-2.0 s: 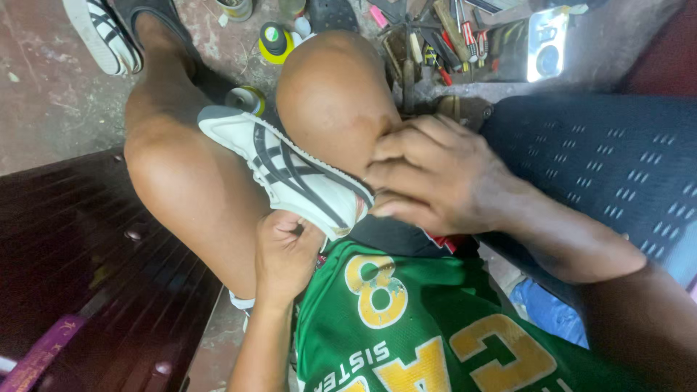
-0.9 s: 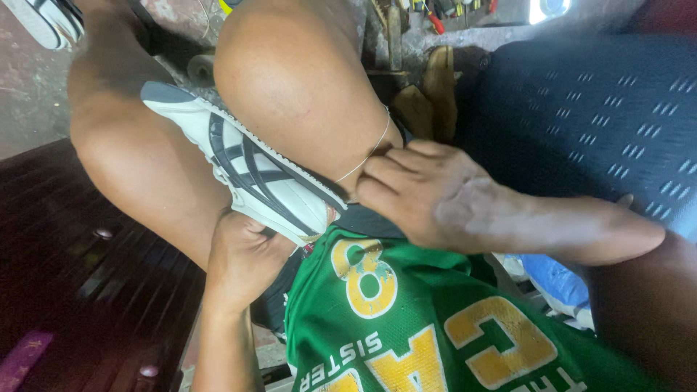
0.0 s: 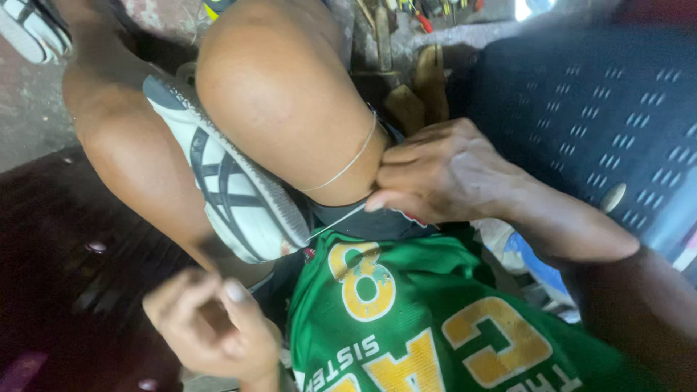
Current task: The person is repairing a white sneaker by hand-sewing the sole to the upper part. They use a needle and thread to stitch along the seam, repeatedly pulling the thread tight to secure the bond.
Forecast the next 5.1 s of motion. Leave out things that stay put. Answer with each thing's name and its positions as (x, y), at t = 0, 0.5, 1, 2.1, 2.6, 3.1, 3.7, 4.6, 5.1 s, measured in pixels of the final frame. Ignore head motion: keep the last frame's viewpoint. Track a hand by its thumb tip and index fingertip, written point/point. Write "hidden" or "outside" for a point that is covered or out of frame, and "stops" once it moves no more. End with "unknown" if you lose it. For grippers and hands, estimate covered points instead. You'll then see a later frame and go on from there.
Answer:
white sneaker with black stripes: (227, 177) (227, 177) (227, 177) (227, 177) (227, 177) (227, 177) (295, 206) (278, 188) (282, 188)
stitching awl: (357, 209) (357, 224) (349, 215) (338, 254) (355, 245) (372, 237) (385, 208) (414, 202) (420, 197)
white thread: (354, 161) (356, 155) (358, 153) (373, 165) (355, 155) (360, 163) (375, 146) (392, 158) (259, 245)
left hand: (234, 276)/(214, 270) (340, 235)/(330, 233) (328, 249)/(322, 244) (330, 258)/(272, 220) (354, 264)/(267, 214) (261, 255)/(255, 243) (320, 234)/(331, 220) (313, 250)/(297, 232) (215, 244)/(216, 278)
right hand: (373, 207)/(406, 186) (354, 236)/(385, 212) (360, 228)/(368, 203) (327, 272)/(327, 257) (502, 30)/(523, 16) (374, 238)/(333, 210) (356, 243)/(329, 185) (380, 230)/(363, 173) (391, 226)/(372, 176)

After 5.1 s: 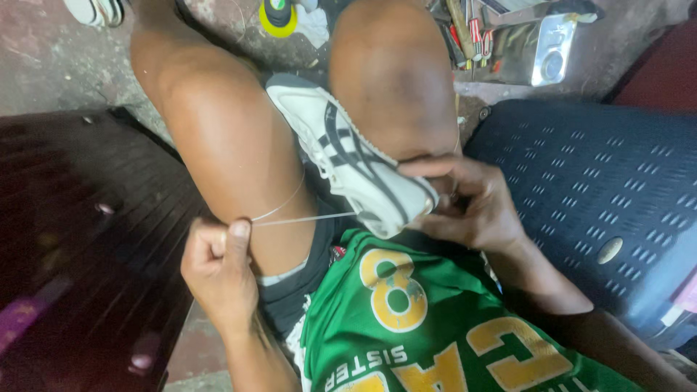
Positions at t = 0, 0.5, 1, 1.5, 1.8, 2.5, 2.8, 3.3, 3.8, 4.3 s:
white sneaker with black stripes: (351, 156) (341, 160) (364, 126) (367, 172) (353, 161) (347, 168) (345, 158) (353, 160) (350, 155) (344, 159)
stitching awl: (452, 199) (436, 190) (447, 192) (456, 193) (445, 199) (446, 199) (445, 197) (450, 197) (453, 195) (443, 206)
white thread: (289, 219) hidden hidden hidden (455, 152) (452, 155) (454, 149) (455, 159) (455, 172) (452, 157)
left hand: (241, 211)/(233, 247) (363, 234)/(368, 203) (377, 203)/(382, 186) (378, 258)/(361, 252) (342, 269)/(346, 271) (375, 233)/(369, 212) (358, 242)/(357, 235) (383, 226)/(370, 223) (382, 234)/(382, 219) (372, 230)/(375, 209)
right hand: (418, 223)/(410, 173) (412, 214)/(403, 168) (406, 165)/(392, 140) (432, 225)/(419, 181) (409, 228)/(399, 175) (412, 227)/(404, 177) (410, 227)/(400, 179) (417, 224)/(408, 175) (422, 229)/(411, 176) (409, 232)/(401, 185)

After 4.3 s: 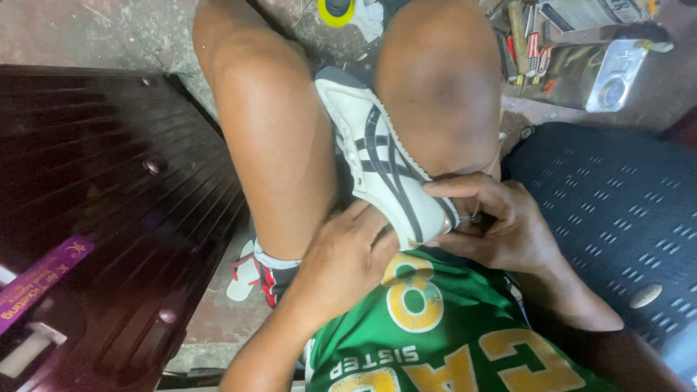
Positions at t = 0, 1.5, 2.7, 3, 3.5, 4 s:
white sneaker with black stripes: (381, 158) (339, 176) (351, 179) (342, 177) (346, 178) (317, 167)
stitching awl: (473, 218) (428, 233) (441, 238) (442, 234) (475, 222) hidden
white thread: (490, 169) (492, 175) (488, 178) (490, 172) (494, 171) (466, 219)
left hand: (398, 232)/(403, 211) (362, 233)/(361, 222) (378, 240)/(382, 226) (364, 242)/(365, 226) (353, 264)/(370, 239) (327, 273)/(320, 206)
right hand: (433, 239)/(432, 190) (407, 260)/(436, 221) (440, 221)/(450, 232) (445, 224)/(450, 232) (453, 227)/(453, 233) (539, 193)/(505, 192)

